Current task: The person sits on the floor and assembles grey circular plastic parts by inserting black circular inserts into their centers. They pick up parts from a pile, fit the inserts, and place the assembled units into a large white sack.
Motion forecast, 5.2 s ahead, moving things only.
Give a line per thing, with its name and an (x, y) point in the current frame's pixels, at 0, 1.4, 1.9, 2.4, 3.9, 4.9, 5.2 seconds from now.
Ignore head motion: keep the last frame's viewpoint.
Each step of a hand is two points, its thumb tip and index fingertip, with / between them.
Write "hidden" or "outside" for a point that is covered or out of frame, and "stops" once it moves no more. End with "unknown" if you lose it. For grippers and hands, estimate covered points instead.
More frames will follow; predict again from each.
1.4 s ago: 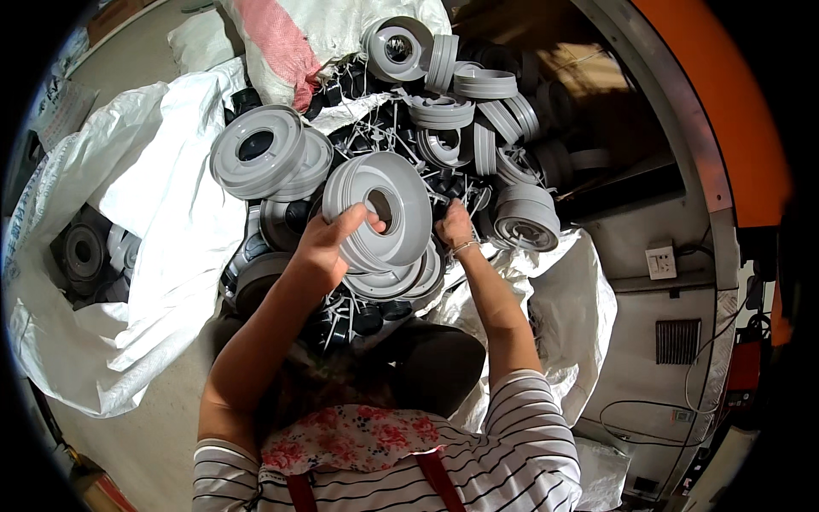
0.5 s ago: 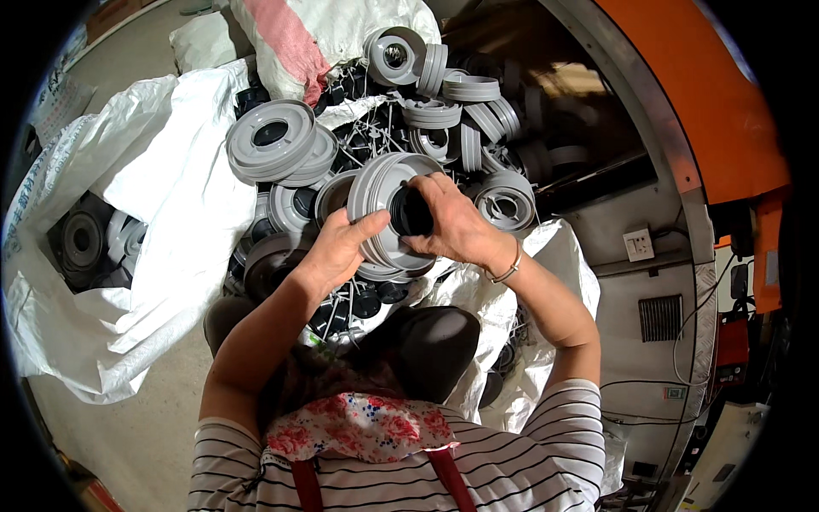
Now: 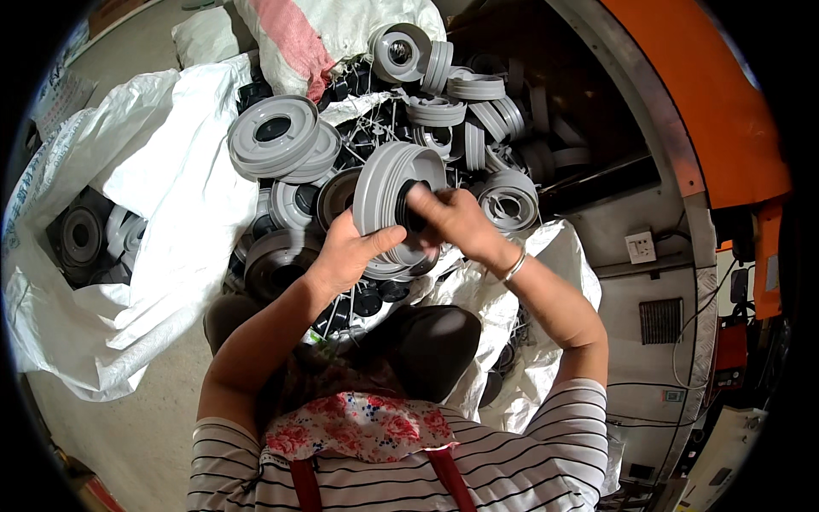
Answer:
grey plastic ring: (398, 202) (317, 176) stops
grey plastic ring: hidden (357, 158) (372, 174) (382, 190) (319, 113) stops
grey plastic ring: hidden hidden hidden hidden (387, 191) (419, 201) (414, 176)
black round insert: (411, 206) hidden hidden (333, 173) stops
black round insert: hidden hidden (389, 172) (402, 187) (322, 107) stops
black round insert: hidden hidden hidden hidden hidden (430, 205) (436, 182)
left hand: (394, 224)/(399, 201) (367, 181)/(356, 165) (361, 186)/(368, 167) (375, 209)/(380, 185) (388, 178)/(393, 184) (406, 196)/(419, 183) (421, 211)/(417, 181)
right hand: (409, 229)/(418, 205) (427, 212)/(445, 212) (391, 203)/(397, 163) (396, 218)/(403, 172) (444, 174)/(458, 177) (429, 236)/(427, 173) (429, 192)/(435, 179)

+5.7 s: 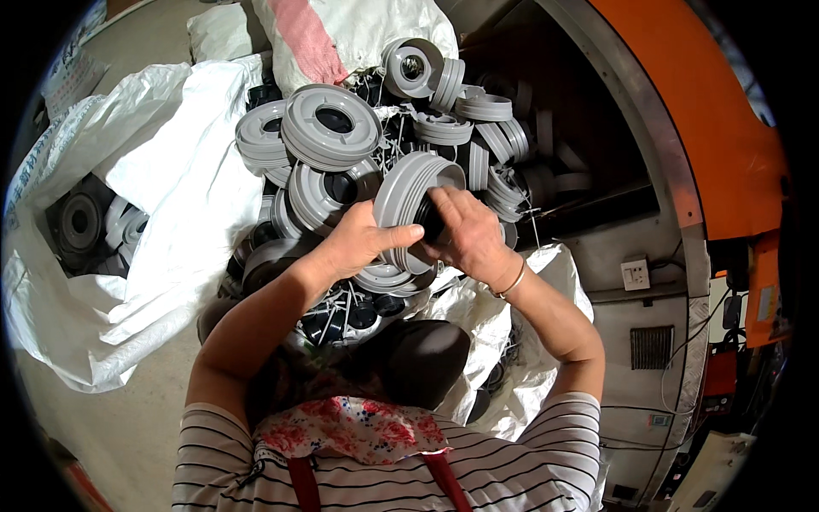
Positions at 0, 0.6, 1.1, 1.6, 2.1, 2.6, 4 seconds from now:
grey plastic ring: (330, 195) (330, 195) (330, 195) (330, 195) (330, 195) (330, 195) (297, 193)
grey plastic ring: (330, 125) (330, 125) (330, 125) (330, 125) (330, 125) (356, 122) hidden
grey plastic ring: (417, 209) (390, 160) (395, 218) (426, 189) (74, 170) (90, 240) hidden
grey plastic ring: (264, 132) (264, 132) (264, 132) (264, 132) (264, 132) (290, 118) hidden
stack of grey plastic rings: (394, 276) (394, 276) (394, 276) (394, 276) (394, 276) (394, 276) (386, 246)
black round insert: (339, 187) (339, 187) (339, 187) (339, 187) (339, 187) hidden (295, 194)
black round insert: (431, 215) (412, 170) (404, 221) (219, 184) (74, 168) (90, 240) hidden
left hand: (418, 232)/(420, 214) (407, 216)/(395, 176) (394, 218)/(403, 204) (428, 252)/(413, 176) (165, 131)/(134, 127) (280, 138)/(287, 140) (269, 202)/(277, 207)
right hand: (431, 243)/(437, 188) (436, 196)/(447, 163) (426, 235)/(408, 198) (452, 171)/(409, 202) (361, 115)/(357, 137) (383, 142)/(388, 136) (428, 257)/(418, 255)

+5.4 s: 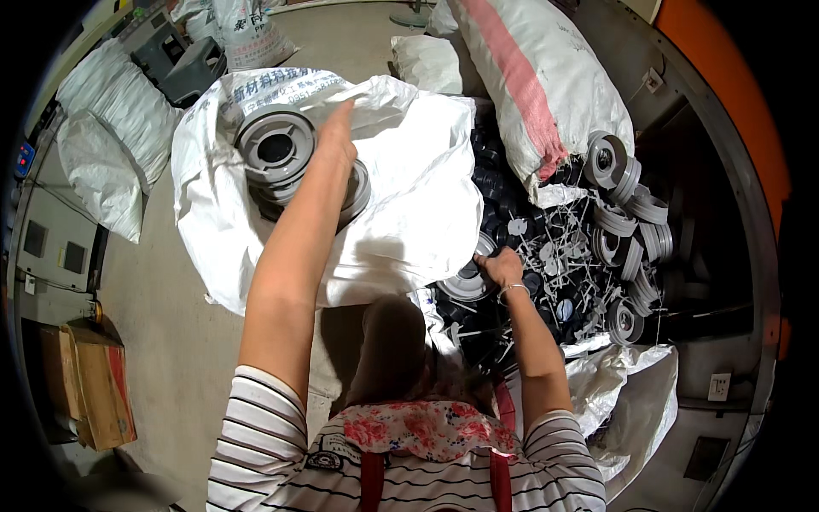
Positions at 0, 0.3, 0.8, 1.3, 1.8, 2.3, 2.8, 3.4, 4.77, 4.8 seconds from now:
grey plastic ring: (468, 271) (542, 248) (460, 134) (357, 34) (364, 129) hidden hidden hidden hidden hidden
large white sack with blue print: (333, 192) (329, 196) (328, 177) (342, 146) (358, 174) (346, 176) (355, 180) stops
left hand: (350, 99)/(351, 108) (334, 76)/(355, 93) (285, 43)/(296, 45) outside (273, 0)/(281, 6) (335, 65)/(334, 73) (503, 365)/(526, 338) (500, 371)/(514, 345) (509, 313)/(520, 316) (510, 312)/(519, 314)
right hand: (478, 259)/(503, 258) (553, 250)/(571, 256) (435, 195)/(425, 185) (516, 128)/(512, 112) (371, 305)/(369, 285) (511, 292)/(518, 276) (658, 299)/(673, 290) (659, 289)/(679, 276) (627, 242)/(629, 239) (621, 250)/(623, 247)

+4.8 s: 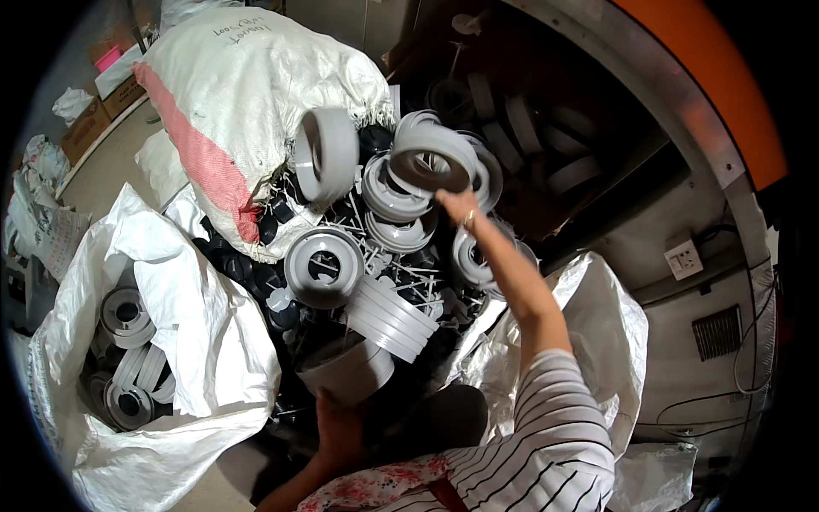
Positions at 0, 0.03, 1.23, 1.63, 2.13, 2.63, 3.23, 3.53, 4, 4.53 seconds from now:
white sack with pink stripe: (256, 109) (256, 109) (256, 109) (256, 109) (256, 109) (256, 109) (224, 128) (165, 159) (210, 144) (188, 174)
grey plastic ring: (346, 369) (345, 367) (289, 382) (284, 375) (265, 378) (303, 387) (292, 399) (306, 402) (302, 399) (248, 437)
grey plastic ring: hidden hidden (331, 385) (328, 393) (293, 395) (325, 397) (366, 397) (367, 399) (375, 397) hidden
grey plastic ring: hidden hidden (468, 204) (433, 251) (433, 251) hidden hidden hidden hidden hidden
grey plastic ring: hidden hidden hidden hidden (475, 165) (433, 201) (349, 195) stops
left hand: (332, 395)/(350, 383) (330, 395)/(347, 383) (283, 428)/(285, 405) (284, 420)/(277, 397) (259, 415)/(234, 375) (334, 425)/(312, 377) (317, 434)/(278, 387) (333, 428)/(302, 381) (321, 434)/(286, 382) (209, 399)/(176, 372)
right hand: (437, 190)/(442, 181) (437, 205)/(441, 196) (459, 228)/(455, 220) (498, 165)/(515, 161) (453, 186)/(464, 173) (397, 217)/(419, 203) (235, 123)/(248, 133) (157, 250)/(171, 245) (243, 169)/(247, 148) (291, 355)/(279, 306)

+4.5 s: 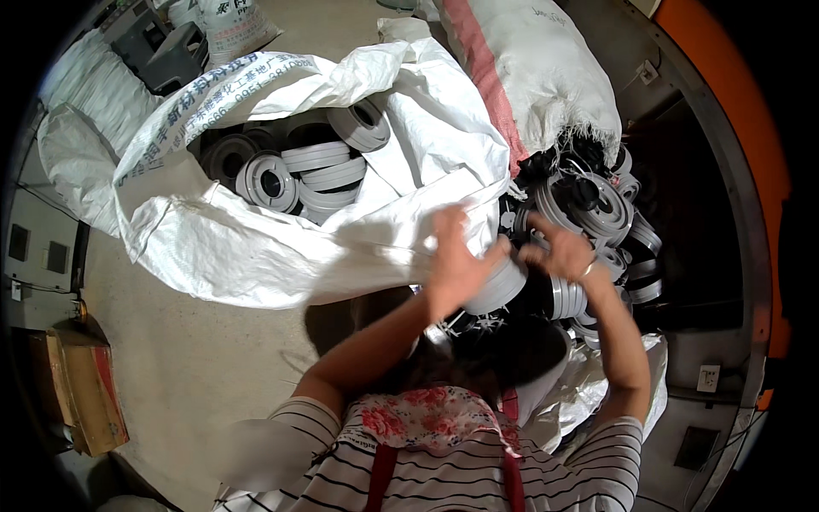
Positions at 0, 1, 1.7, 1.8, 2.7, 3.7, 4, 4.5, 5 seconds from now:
large white sack with blue print: (314, 173) (344, 168) (343, 185) stops
white sack of plastic scraps: (601, 390) (601, 390) (601, 390) (601, 390) (601, 390) (600, 415) stops
grey plastic ring: (493, 282) (516, 311) (506, 310) (500, 311) (466, 297) (466, 286) (485, 307) (459, 292) (472, 312)
left hand: (494, 233)/(465, 194) outside/(365, 25) (503, 324)/(509, 322) (503, 324)/(503, 315) (477, 283)/(485, 290) (468, 328)/(465, 299) (469, 344)/(479, 310) (463, 333)/(461, 308) (469, 331)/(475, 324)
right hand: (531, 254)/(543, 221) (494, 349)/(523, 336) (513, 337)/(506, 337) (515, 339)/(510, 336) (533, 345)/(534, 353) (558, 346)/(565, 347) (500, 326)/(507, 306) (464, 328)/(468, 326) (490, 336)/(502, 327)

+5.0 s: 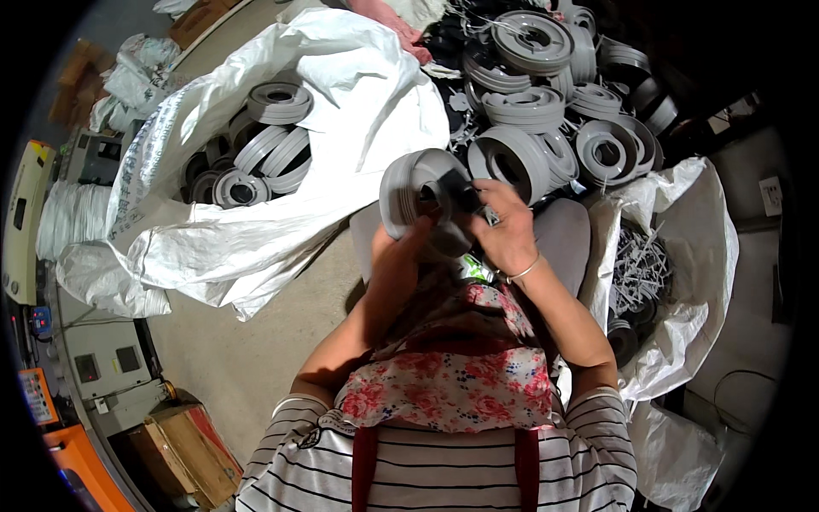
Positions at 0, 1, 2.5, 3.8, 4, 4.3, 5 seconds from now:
grey plastic ring: (426, 201) (459, 212) (295, 123) stops
grey plastic ring: (507, 164) (507, 164) (420, 197) (448, 206) (448, 220) (422, 184) (255, 194)
grey plastic ring: (553, 156) (553, 156) (553, 156) (553, 156) (553, 156) (553, 156) (462, 182)
black round insert: (458, 195) hidden (295, 129) stops
black round insert: hidden hidden (481, 196) (461, 220) (462, 224) (398, 213) (255, 196)
left hand: (421, 219)/(432, 211) (445, 263)/(441, 215) (434, 224)/(427, 213) (449, 245)/(442, 227) (444, 236)/(445, 227) (420, 229)/(403, 195) (406, 180)/(427, 172)
right hand: (464, 217)/(474, 201) (467, 218)/(463, 197) (496, 193)/(500, 185) (466, 246)/(464, 193) (473, 251)/(455, 205) (461, 200)/(463, 224) (518, 151)/(492, 170)

